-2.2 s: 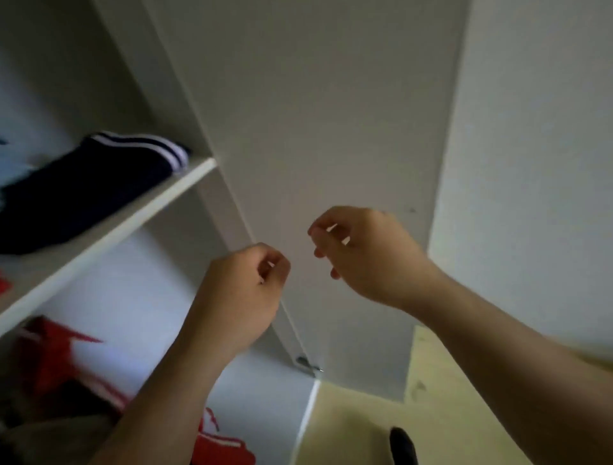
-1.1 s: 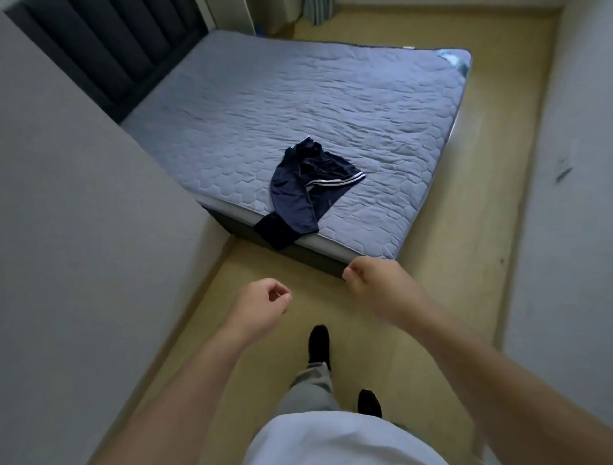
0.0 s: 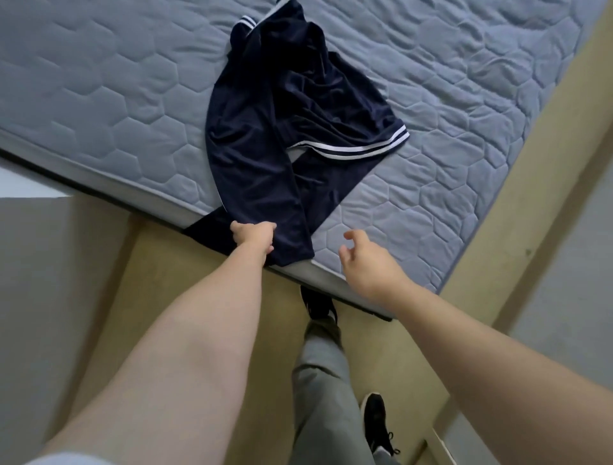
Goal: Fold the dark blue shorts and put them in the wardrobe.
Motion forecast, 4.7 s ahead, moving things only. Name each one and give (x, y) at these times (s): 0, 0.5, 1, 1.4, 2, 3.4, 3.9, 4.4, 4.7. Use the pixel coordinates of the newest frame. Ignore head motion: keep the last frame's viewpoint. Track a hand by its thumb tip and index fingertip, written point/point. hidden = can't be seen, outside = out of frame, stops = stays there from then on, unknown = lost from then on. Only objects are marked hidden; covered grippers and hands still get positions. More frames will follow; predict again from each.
dark blue pants with white stripes: (285, 139) (299, 135) (296, 196) (296, 272) (354, 421) hidden hidden hidden hidden
left hand: (272, 226)/(241, 225) (261, 202)/(261, 188) unknown
right hand: (344, 243)/(347, 232) (352, 229)/(358, 212) (505, 153)/(402, 230) unknown

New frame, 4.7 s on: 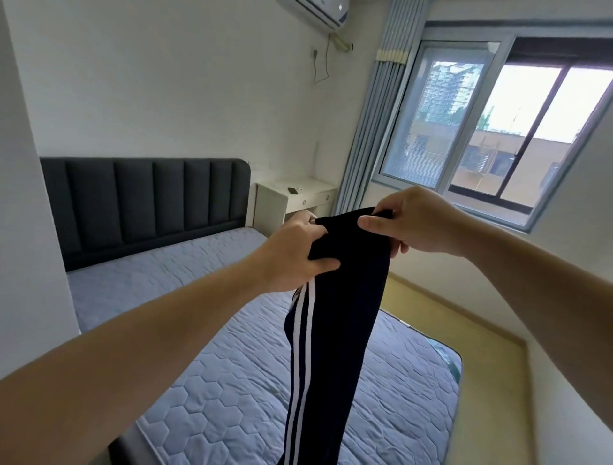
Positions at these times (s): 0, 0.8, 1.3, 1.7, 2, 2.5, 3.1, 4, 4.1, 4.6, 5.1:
dark blue pants with white stripes: (333, 331) (338, 330) (368, 316) (407, 316) (395, 320) (407, 251) (362, 346) outside outside outside outside
left hand: (338, 266)/(331, 245) (358, 249)/(354, 231) (367, 239)/(371, 201) (388, 252)/(392, 255) (390, 255)/(389, 248) (406, 199)/(401, 188) (342, 350)/(344, 337) outside outside (308, 442)/(305, 433) (308, 435)/(309, 419)
right hand: (357, 220)/(372, 234) (396, 255)/(405, 253) (406, 246)/(421, 234) (451, 264)/(433, 260) (423, 258)/(421, 252) (433, 204)/(435, 199) (381, 354)/(381, 347) outside outside (329, 447)/(332, 442) (325, 440)/(326, 431)

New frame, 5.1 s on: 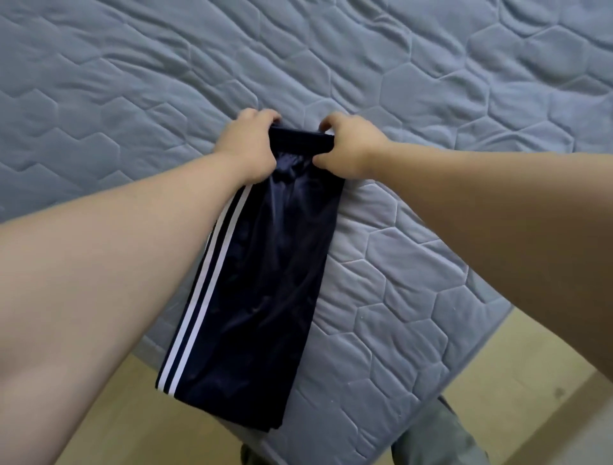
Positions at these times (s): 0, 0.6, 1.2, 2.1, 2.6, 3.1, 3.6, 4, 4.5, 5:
dark blue pants with white stripes: (263, 283) (248, 260) (173, 366) (205, 365) outside hidden hidden hidden hidden hidden
left hand: (270, 156)/(273, 116) (323, 272)/(248, 229) (157, 383)/(160, 389) (204, 384)/(201, 383) outside unknown
right hand: (315, 159)/(322, 131) (269, 171)/(292, 155) (181, 416)/(195, 392) (238, 404)/(247, 398) outside unknown

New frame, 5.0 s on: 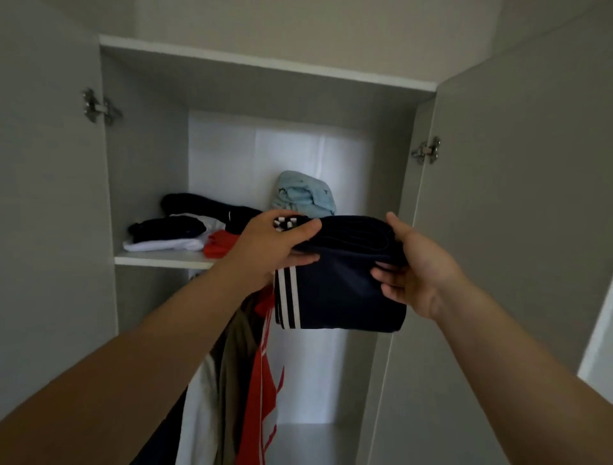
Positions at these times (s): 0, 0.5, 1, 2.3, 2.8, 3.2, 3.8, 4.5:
dark blue pants with white stripes: (340, 273) (333, 185) (329, 223) (314, 215) (314, 215) (314, 215) (335, 232) (300, 233)
folded dark blue shorts: (344, 253) (344, 253) (344, 253) (344, 253) (344, 253) (344, 253) (344, 253) (286, 261)
folded red garment: (220, 244) (220, 244) (220, 244) (252, 208) (178, 198) (193, 213) (176, 214) (176, 214)
left hand: (319, 225)/(310, 219) (330, 162)/(324, 162) (318, 256)/(324, 233) (231, 223)/(238, 208) (153, 196)/(156, 193) (176, 212)/(180, 205) (330, 231)/(324, 224) (288, 218)/(285, 221)
right hand: (384, 212)/(372, 238) (364, 160)/(359, 166) (366, 242)/(363, 239) (284, 193)/(277, 192) (209, 199)/(199, 194) (216, 203)/(219, 200) (351, 235)/(358, 240) (315, 229)/(320, 220)

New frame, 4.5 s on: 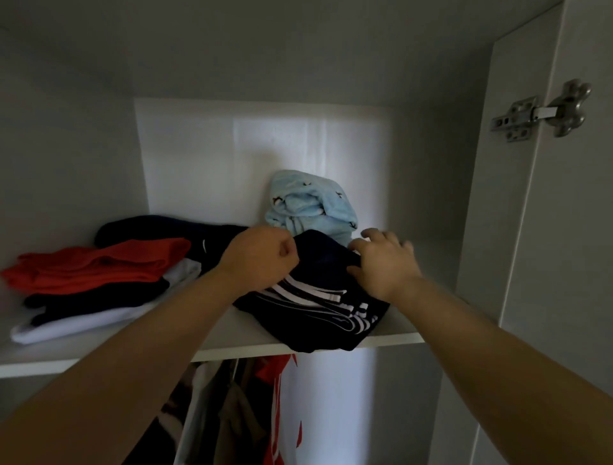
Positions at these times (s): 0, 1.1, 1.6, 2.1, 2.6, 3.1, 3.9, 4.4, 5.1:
dark blue pants with white stripes: (321, 283) (323, 269) (309, 297) stops
folded dark blue shorts: (302, 334) (330, 314) (326, 306) stops
red and white jacket on a hanger: (280, 407) (280, 407) (280, 407) outside (277, 439) (362, 429) (407, 426) (371, 406) (371, 406)
khaki jacket on a hanger: (238, 417) (238, 417) (238, 417) outside (246, 445) (303, 444) (344, 442) (307, 433) (306, 408)
off-white sweatshirt on a hanger: (196, 412) (196, 412) (196, 412) (196, 412) (196, 412) (196, 412) (196, 412) (230, 448) (257, 458)
left hand: (296, 255)/(292, 258) (311, 309)/(297, 262) (225, 430)/(228, 417) (230, 464)/(217, 453) (240, 444)/(234, 412) (317, 431)/(309, 405) (322, 428)/(321, 428) (215, 435)/(183, 407) (246, 432)/(239, 392)
right hand: (342, 265)/(347, 247) (354, 305)/(346, 270) (311, 350)/(299, 346) (277, 442)/(288, 449) (285, 437)/(282, 440) (392, 423)/(390, 422) (415, 420)/(421, 384) (299, 390)/(324, 398) (265, 391)/(286, 424)

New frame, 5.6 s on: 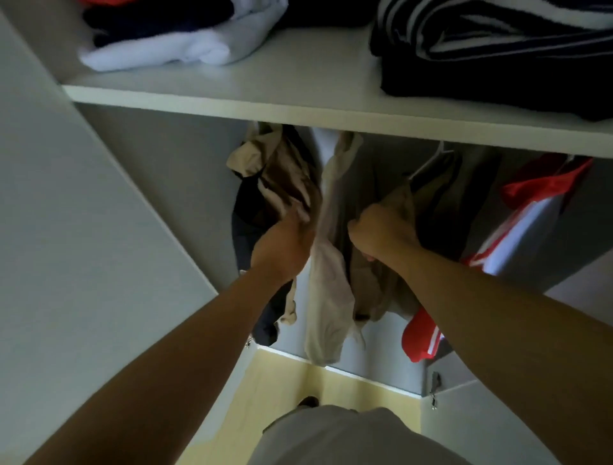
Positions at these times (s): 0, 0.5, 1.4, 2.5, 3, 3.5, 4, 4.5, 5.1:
khaki jacket on a hanger: (402, 235) (373, 270) (373, 270) (373, 270) (373, 270) (373, 270) (373, 270) (373, 270) hidden
white wardrobe door with black knob: (86, 249) (86, 249) outside (98, 229) (107, 251) (107, 251) (107, 251) (107, 251) (21, 183)
white wardrobe door with black knob: (488, 422) (488, 422) (488, 422) (488, 422) (488, 422) outside outside outside (554, 137)
left hand: (312, 229)/(295, 206) (29, 370)/outside outside (226, 374)/(239, 303) outside outside outside outside (265, 263)/(282, 172)
right hand: (359, 220)/(365, 235) (156, 273)/(178, 308) (102, 329)/(91, 382) outside unknown

